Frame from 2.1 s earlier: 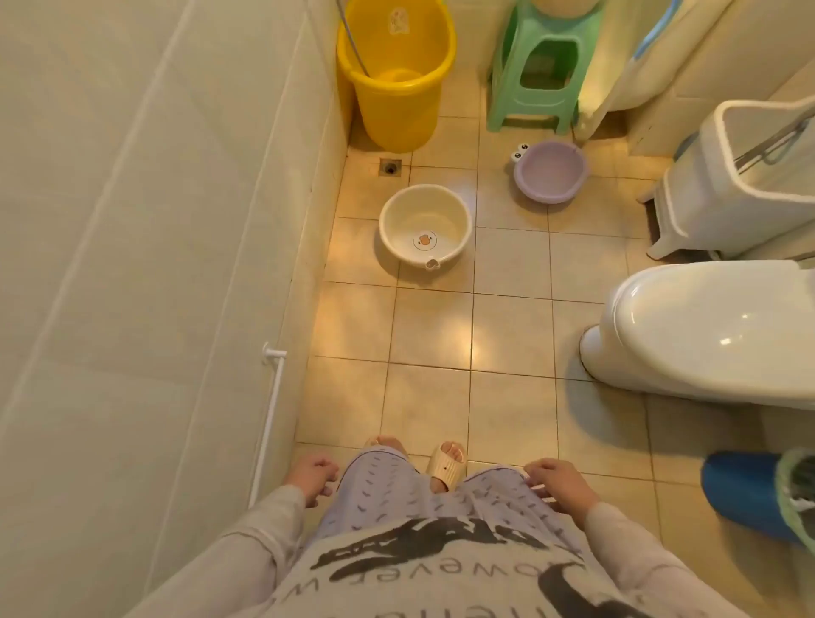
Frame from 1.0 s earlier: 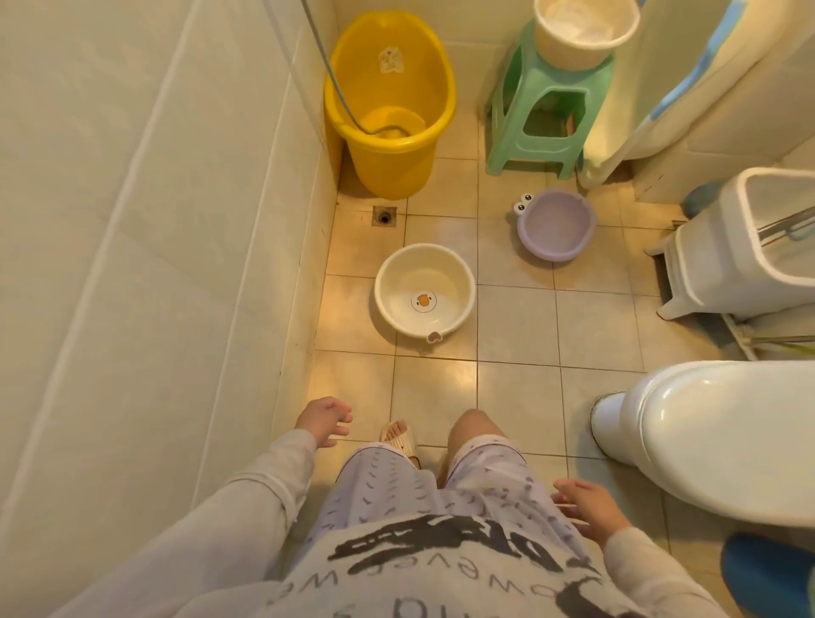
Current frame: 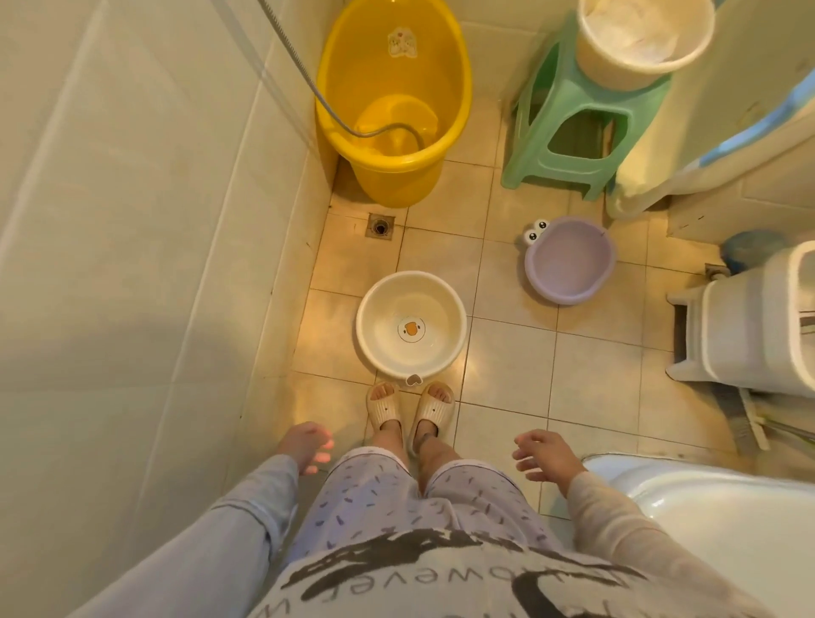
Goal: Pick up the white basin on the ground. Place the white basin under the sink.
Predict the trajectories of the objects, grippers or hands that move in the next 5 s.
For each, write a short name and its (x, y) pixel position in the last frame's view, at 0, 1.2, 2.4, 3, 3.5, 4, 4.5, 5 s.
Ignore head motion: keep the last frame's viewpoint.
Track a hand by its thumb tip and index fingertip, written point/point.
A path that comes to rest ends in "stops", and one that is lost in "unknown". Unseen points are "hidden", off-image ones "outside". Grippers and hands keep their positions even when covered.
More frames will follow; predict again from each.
white basin with duck print: (411, 326) (412, 322) (442, 345) (521, 345) (492, 528) outside outside outside
left hand: (325, 434)/(330, 439) (370, 341)/(360, 345) (336, 362)/(333, 360) (419, 295)/(419, 289) (477, 400)/(483, 401) outside outside outside
right hand: (519, 441)/(515, 445) (453, 346)/(459, 345) (539, 378)/(538, 365) (600, 427)/(611, 416) outside outside outside outside

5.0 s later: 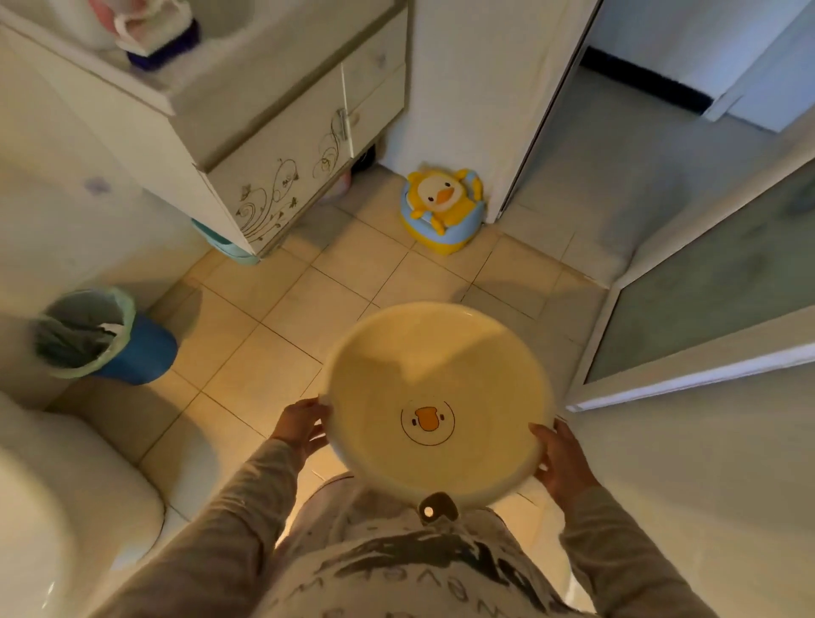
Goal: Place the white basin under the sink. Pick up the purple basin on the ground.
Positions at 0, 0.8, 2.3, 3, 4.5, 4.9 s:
white basin with duck print: (436, 405) (471, 217) (409, 187) (346, 241) (329, 237) (329, 237)
left hand: (332, 411)/(336, 399) (395, 258)/(391, 259) (394, 239)/(392, 246) (336, 281)/(335, 277) (426, 256)/(428, 257) (402, 241)/(401, 241)
right hand: (529, 426)/(533, 413) (537, 217)/(534, 215) (439, 163)/(438, 167) (373, 225)/(371, 221) (479, 165)/(478, 171) (462, 140)/(460, 144)

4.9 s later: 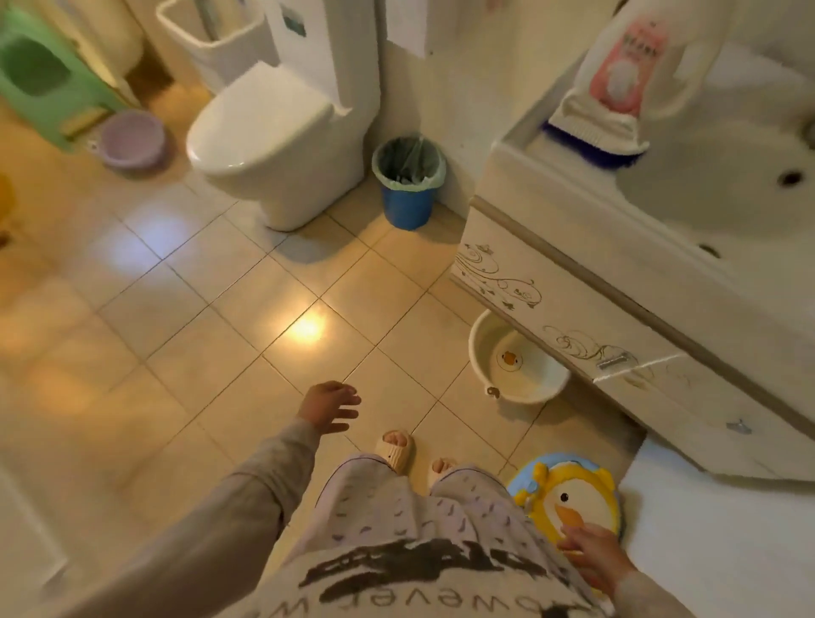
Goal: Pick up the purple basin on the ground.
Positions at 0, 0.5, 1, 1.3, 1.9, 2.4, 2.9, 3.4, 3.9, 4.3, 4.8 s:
left hand: (351, 393)/(357, 394) (303, 604)/(310, 600) (234, 556)/(247, 554) (150, 450)/(162, 445) (114, 407)/(132, 410) (46, 345)/(67, 355) outside outside outside outside outside
right hand: (566, 531)/(563, 527) (477, 415)/(473, 415) (400, 373)/(397, 374) (382, 328)/(382, 332) (231, 231)/(233, 236) (167, 179)/(164, 182) (143, 143)/(146, 148) (69, 76)/(68, 79) (58, 48)/(59, 52) (64, 36)/(68, 43) (66, 28)/(68, 34)

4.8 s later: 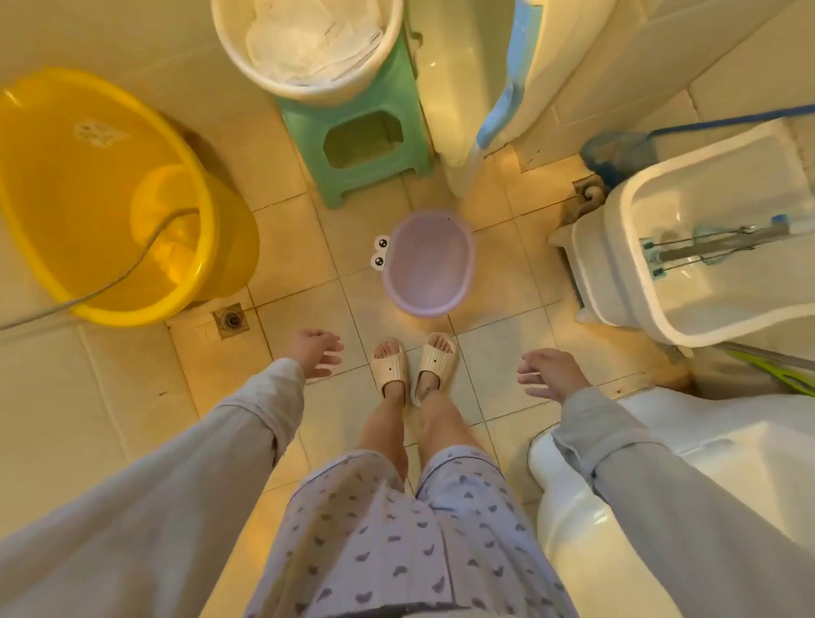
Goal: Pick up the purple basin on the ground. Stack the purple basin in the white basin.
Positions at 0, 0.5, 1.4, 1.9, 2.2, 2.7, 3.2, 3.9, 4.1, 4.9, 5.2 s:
purple basin with cartoon eyes: (429, 262) (429, 262) (426, 301) (436, 325) (465, 299) (528, 322) (466, 492) outside outside outside outside
left hand: (334, 339)/(339, 340) (376, 286)/(377, 285) (376, 317)/(378, 308) (347, 349)/(352, 336) (370, 311)/(375, 295) (430, 290)/(444, 283) (456, 402)/(466, 405) outside outside outside outside
right hand: (526, 359)/(521, 358) (467, 298)/(467, 293) (464, 337)/(467, 334) (505, 378)/(502, 367) (538, 365)/(539, 350) (565, 413)/(566, 402) (413, 567)/(419, 556) outside outside outside outside

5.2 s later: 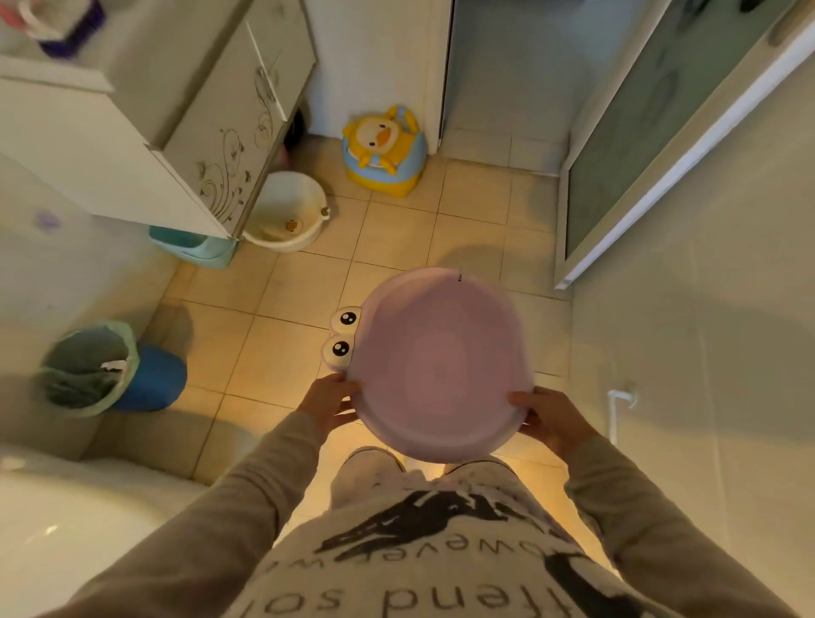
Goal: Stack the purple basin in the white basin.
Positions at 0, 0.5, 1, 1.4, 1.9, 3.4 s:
purple basin with cartoon eyes: (441, 364) (441, 244) (407, 148) (370, 115) (349, 95) (286, 201)
left hand: (363, 385)/(364, 377) (388, 289)/(387, 287) (357, 177)/(356, 180) (333, 148)/(332, 154) (345, 131)/(344, 140) (295, 228)/(294, 231)
right hand: (503, 400)/(502, 391) (501, 243)/(498, 239) (461, 145)/(459, 148) (418, 103)/(415, 106) (375, 70)/(370, 69) (304, 186)/(303, 180)

